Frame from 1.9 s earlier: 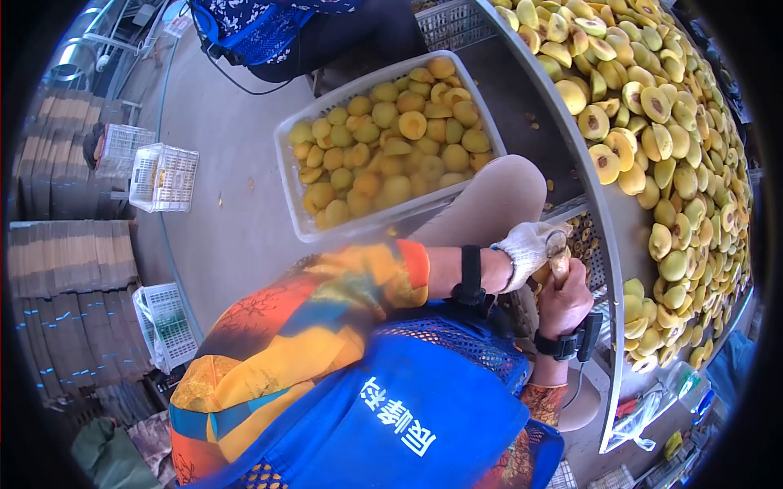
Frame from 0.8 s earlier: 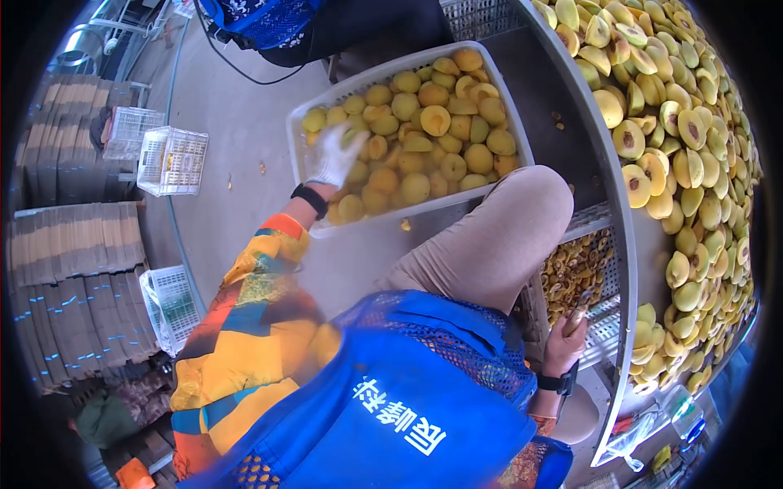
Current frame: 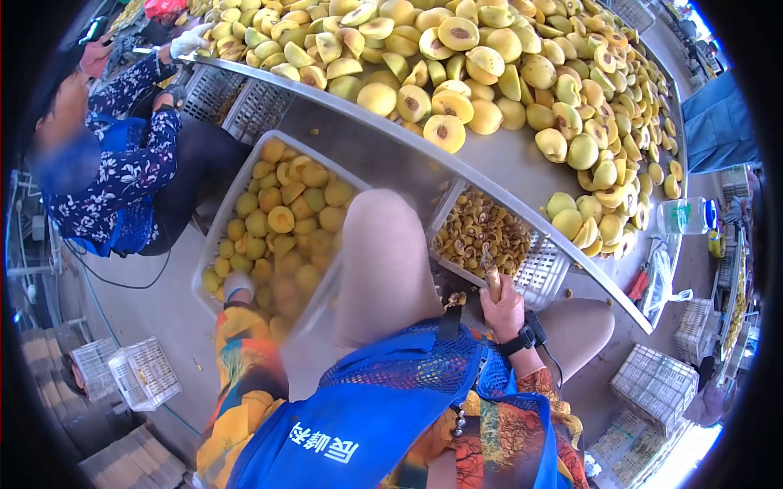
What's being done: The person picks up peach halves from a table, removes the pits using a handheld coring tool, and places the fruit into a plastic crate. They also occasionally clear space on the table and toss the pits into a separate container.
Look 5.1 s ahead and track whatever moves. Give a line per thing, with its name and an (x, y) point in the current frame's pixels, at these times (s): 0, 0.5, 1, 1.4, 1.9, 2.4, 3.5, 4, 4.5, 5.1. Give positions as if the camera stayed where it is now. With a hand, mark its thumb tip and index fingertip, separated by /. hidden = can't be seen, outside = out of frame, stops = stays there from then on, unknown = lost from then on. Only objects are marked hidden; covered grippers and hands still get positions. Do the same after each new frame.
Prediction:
wooden-handled coring tool: (492, 276) (483, 278) (506, 280) (585, 253) (547, 249) (533, 258) (507, 271) (518, 281) (490, 270) (483, 281)
yellow peach half: (551, 145) (551, 145) (559, 146) (572, 188) (508, 229) (524, 228) (503, 233) (527, 239) (353, 203) hidden
left hand: (253, 274)/(245, 273) (469, 146)/(456, 120) (567, 160)/(576, 136) (596, 196)/(590, 172) (527, 195)/(535, 208) (536, 209)/(540, 209) (534, 204)/(533, 217) (563, 226)/(552, 237) (383, 169)/(379, 181) (477, 145)/(474, 102)
right hand: (483, 289)/(495, 277) (473, 289)/(484, 275) (494, 287)/(507, 272) (567, 253)/(571, 239) (528, 257)/(546, 239) (515, 278)/(530, 269) (488, 299)/(488, 286) (497, 309)/(494, 296) (486, 285)/(489, 276) (480, 296)/(488, 280)

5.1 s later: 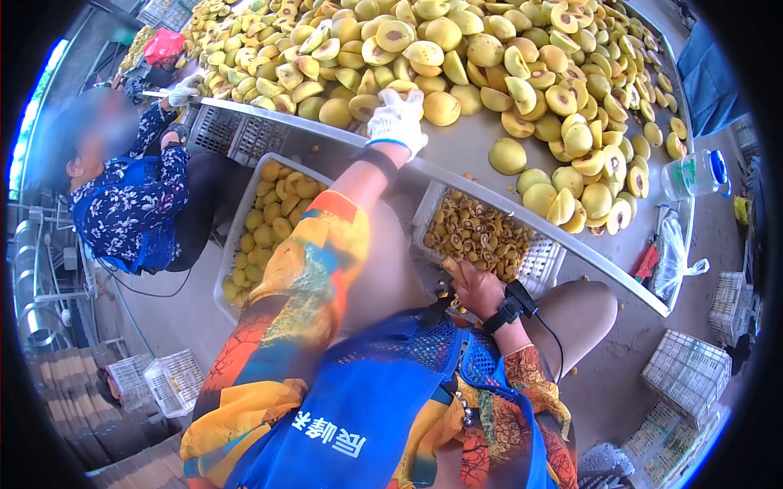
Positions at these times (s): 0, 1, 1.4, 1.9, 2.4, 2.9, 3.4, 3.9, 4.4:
wooden-handled coring tool: (453, 268) (480, 268) (493, 282) (492, 280) (492, 279) (510, 294) (532, 313) (570, 277) (514, 269)
yellow peach half with pit: hidden (463, 136) (481, 149) (639, 268) (628, 253) stops
large yellow peach half: hidden hidden hidden hidden hidden hidden (599, 200) (522, 292) (481, 284)
left hand: (425, 136)/(416, 96) (484, 164)/(476, 116) (540, 143)/(509, 106) (652, 272)/(660, 249) (592, 190)/(596, 182) (628, 238)/(635, 225) (597, 215)/(628, 175) (528, 267)/(527, 251) (494, 258)/(501, 247)
right hand: (451, 284)/(458, 266) (486, 286)/(488, 277) (500, 296)/(501, 288) (504, 299)/(507, 288) (500, 296)/(503, 289) (492, 296)/(498, 285) (521, 315)/(534, 295) (537, 300)/(533, 267) (487, 295)/(496, 278)

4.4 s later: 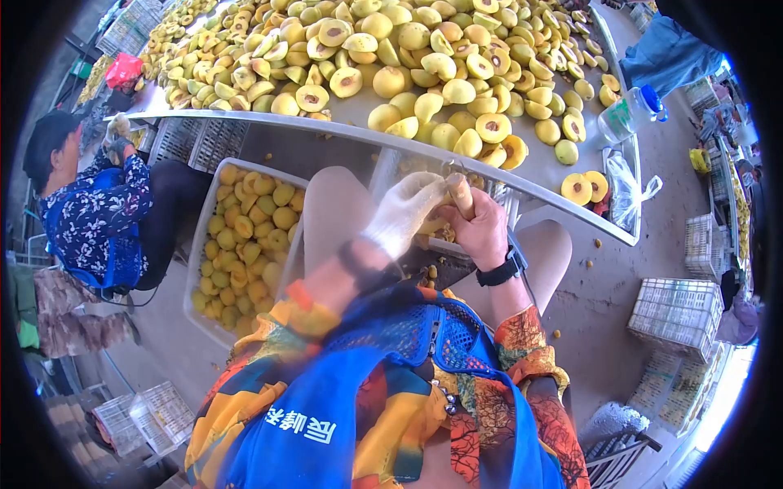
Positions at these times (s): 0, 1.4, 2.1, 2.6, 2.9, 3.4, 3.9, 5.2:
wooden-handled coring tool: (459, 191) (424, 209) (426, 208) (424, 202) (435, 199) (456, 216) (422, 209) (409, 205)
large yellow peach half: (432, 215) (416, 190) (428, 187) (406, 178) (435, 176) (454, 188) (430, 183) (351, 173)
left hand: (438, 185)/(444, 179) (412, 159)/(420, 156) (423, 160)/(429, 158) (414, 148)/(421, 157) (440, 146)/(440, 151) (459, 160)/(463, 170) (427, 148)/(434, 159) (335, 147)/(350, 156)
right hand: (438, 218)/(444, 204) (417, 232)/(430, 226) (421, 230)/(430, 225) (417, 226)/(421, 212) (429, 231)/(428, 217) (440, 234)/(439, 212) (417, 228)/(421, 224) (390, 228)/(390, 224)

